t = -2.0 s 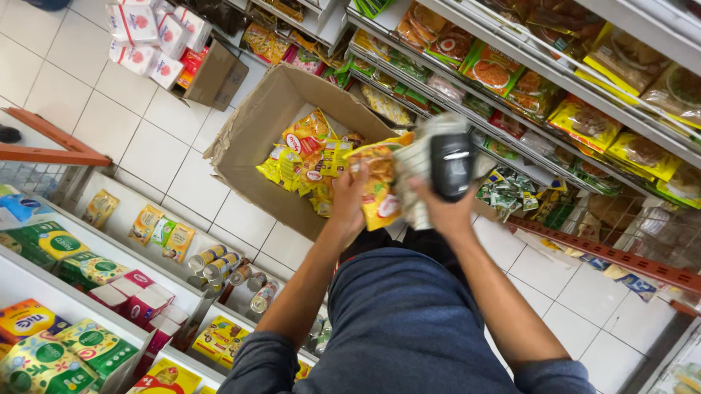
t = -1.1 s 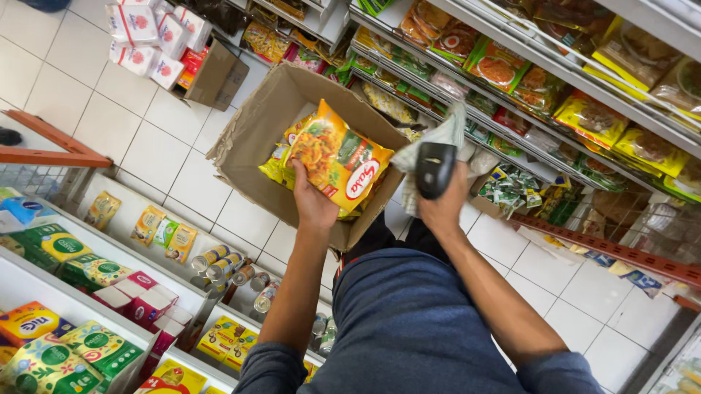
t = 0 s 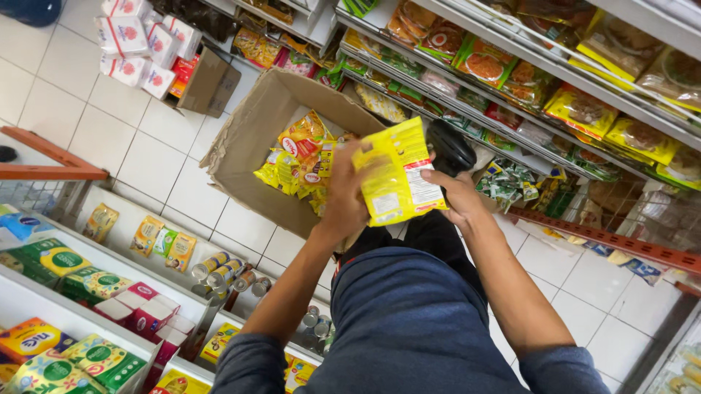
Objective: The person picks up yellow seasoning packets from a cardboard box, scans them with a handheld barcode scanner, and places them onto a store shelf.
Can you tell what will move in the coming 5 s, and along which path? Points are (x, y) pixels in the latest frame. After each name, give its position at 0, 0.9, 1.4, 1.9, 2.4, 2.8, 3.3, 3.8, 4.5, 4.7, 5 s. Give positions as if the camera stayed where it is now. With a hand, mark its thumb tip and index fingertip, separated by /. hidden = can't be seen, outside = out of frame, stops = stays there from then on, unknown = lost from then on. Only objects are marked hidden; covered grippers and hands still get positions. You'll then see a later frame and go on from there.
black handheld barcode scanner: (450, 146) (440, 174) (395, 211) (437, 189) (522, 185) (584, 183) outside outside outside outside outside
yellow Sasa packet with green label: (399, 172) (362, 143) (362, 138) (385, 142) (471, 166) (522, 153) outside outside outside outside outside
left hand: (383, 189)/(379, 168) (370, 181)/(351, 147) (368, 176)/(350, 143) (388, 188)/(377, 154) (423, 165)/(419, 141) (482, 147)/(483, 133) outside outside outside outside outside
right hand: (426, 173)/(425, 160) (421, 193)/(432, 180) (387, 235)/(391, 215) (409, 204)/(423, 185) (492, 196)/(469, 167) (527, 186)/(559, 147) outside outside outside outside outside

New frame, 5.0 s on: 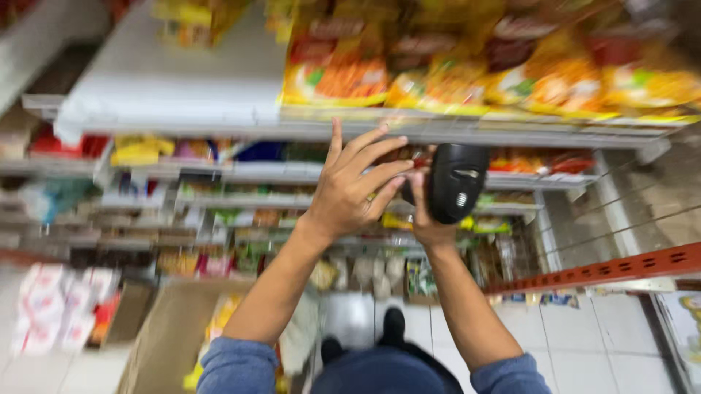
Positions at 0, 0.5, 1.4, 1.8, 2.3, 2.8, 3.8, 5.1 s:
black handheld barcode scanner: (455, 182) (315, 278) (270, 306) (267, 306) (274, 300) (271, 296) (298, 280) (334, 289)
yellow Sasa packet with red label: (245, 318) (245, 318) (245, 318) (245, 318) (242, 311) (249, 327) (250, 345) (290, 332)
left hand: (396, 180)/(401, 167) (294, 311)/(297, 309) (271, 320)/(274, 319) (267, 315)/(265, 311) (261, 312)/(263, 312) (270, 327)/(267, 328) (254, 340)/(242, 334) (302, 322)/(303, 308)
right hand: (411, 179)/(427, 163) (305, 293)/(307, 286) (264, 321)/(270, 316) (267, 319)/(273, 319) (272, 313)/(276, 313) (269, 309)/(272, 309) (290, 311)/(285, 284) (323, 311)/(322, 297)

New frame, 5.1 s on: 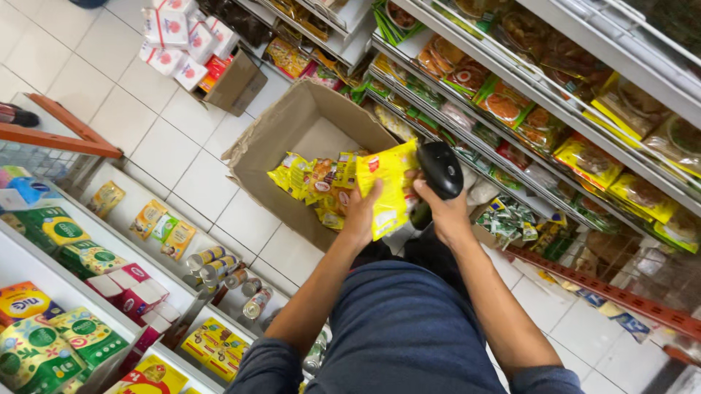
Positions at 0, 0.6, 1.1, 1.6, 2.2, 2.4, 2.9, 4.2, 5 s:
black handheld barcode scanner: (439, 171) (473, 172) (494, 174) (524, 173) (493, 220) (526, 203) (625, 222) outside outside
yellow Sasa packet with red label: (389, 188) (416, 192) (434, 193) (442, 175) (443, 155) (461, 156) (589, 196) outside outside
left hand: (380, 181)/(383, 168) (393, 186)/(405, 179) (406, 181)/(418, 177) (450, 204)/(428, 167) (450, 187)/(429, 155) (464, 190)/(455, 160) (559, 219)/(573, 176) outside outside
right hand: (414, 185)/(417, 171) (451, 199)/(454, 184) (471, 199)/(476, 178) (502, 192)/(505, 186) (485, 240)/(486, 226) (501, 221)/(506, 215) (594, 222)/(573, 188) outside outside

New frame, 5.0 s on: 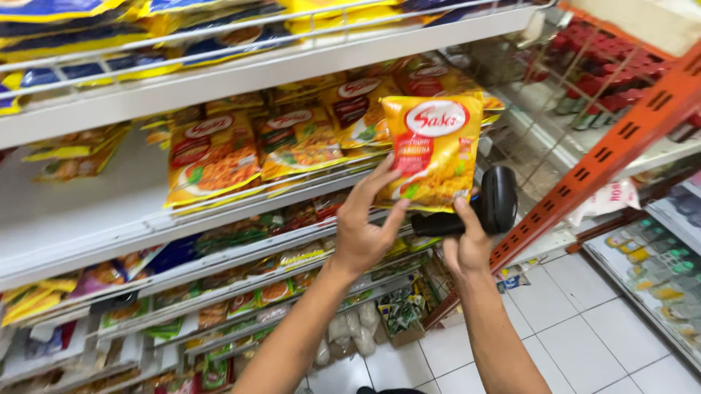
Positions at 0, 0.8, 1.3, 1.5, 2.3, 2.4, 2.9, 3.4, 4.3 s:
black handheld barcode scanner: (492, 204) (568, 144) (517, 130) (512, 131) (522, 138) (512, 137) (479, 184) (298, 347) outside
yellow Sasa packet with red label: (430, 151) (503, 107) (475, 98) (470, 97) (475, 91) (475, 91) (475, 91) hidden hidden
left hand: (402, 203)/(392, 173) (471, 148)/(472, 132) (463, 141)/(456, 136) (463, 141)/(454, 132) (450, 179)/(457, 153) (455, 165)/(461, 133) (426, 205)/(430, 192) outside/(277, 390) outside
right hand: (456, 203)/(466, 190) (527, 143)/(551, 123) (488, 141)/(514, 126) (485, 140)/(512, 127) (487, 138)/(502, 134) (482, 137)/(497, 133) (444, 183)/(453, 172) (291, 371)/(288, 361) outside

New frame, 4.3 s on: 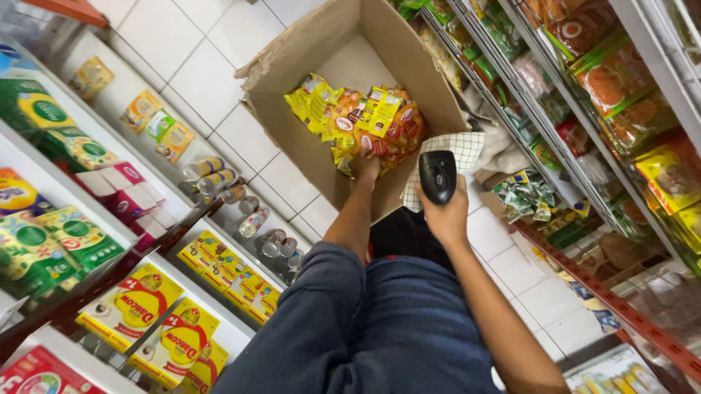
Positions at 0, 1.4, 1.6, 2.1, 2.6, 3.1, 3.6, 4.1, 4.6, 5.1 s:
black handheld barcode scanner: (438, 176) (368, 152) (367, 145) (385, 135) (443, 172) (517, 182) (518, 181) (510, 203) (486, 234) (495, 226)
white checkered cloth: (449, 159) (449, 159) (449, 159) (449, 159) (449, 159) (449, 159) (449, 159) (462, 182) (496, 174) (490, 173)
yellow Sasa seasoning packet: (315, 106) (313, 105) (313, 99) (331, 104) (388, 168) (450, 234) (411, 196) (387, 175) (438, 208) (452, 202)
left hand: (377, 152)/(377, 150) (353, 119)/(342, 116) (353, 113)/(336, 107) (331, 99)/(330, 101) (384, 149)/(385, 147) (409, 206)/(453, 187) (387, 192)/(391, 176) (365, 166)/(382, 159) (437, 191)/(453, 186) (438, 191)/(457, 181)
right hand: (418, 187)/(429, 181) (353, 164)/(358, 170) (352, 158)/(356, 164) (368, 141)/(370, 136) (428, 172)/(434, 151) (481, 196)/(494, 185) (486, 182)/(491, 184) (475, 202)/(486, 198) (467, 236)/(485, 223) (469, 229)/(490, 215)

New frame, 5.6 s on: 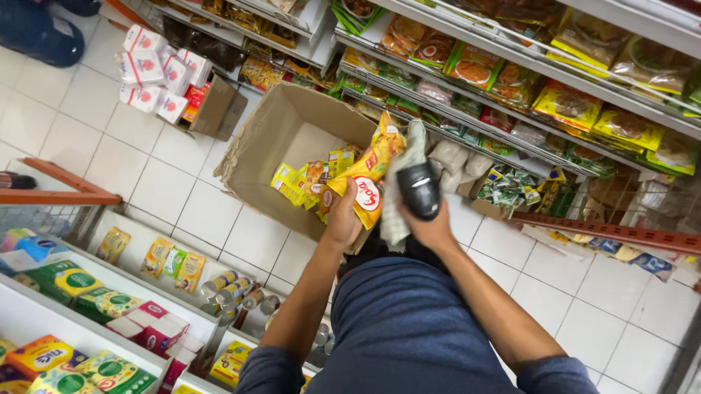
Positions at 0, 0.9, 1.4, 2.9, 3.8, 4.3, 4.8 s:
black handheld barcode scanner: (418, 190) (445, 179) (391, 200) (419, 166) (496, 228) (535, 226) (523, 221)
white checkered cloth: (403, 170) (398, 175) (372, 156) (404, 152) (410, 164) stops
yellow Sasa seasoning packet: (368, 172) (365, 188) (344, 182) (355, 182) (415, 219) (458, 229) (462, 218)
left hand: (351, 179)/(370, 161) (342, 181)/(336, 161) (337, 183)/(336, 176) (320, 185)/(336, 171) (399, 200)/(405, 194) (447, 214)/(451, 205) (460, 203)/(455, 200)
right hand: (397, 205)/(405, 189) (414, 203)/(425, 178) (383, 213)/(392, 181) (406, 181)/(417, 167) (465, 236)/(473, 226) (492, 228)/(508, 219) (491, 226)/(504, 220)

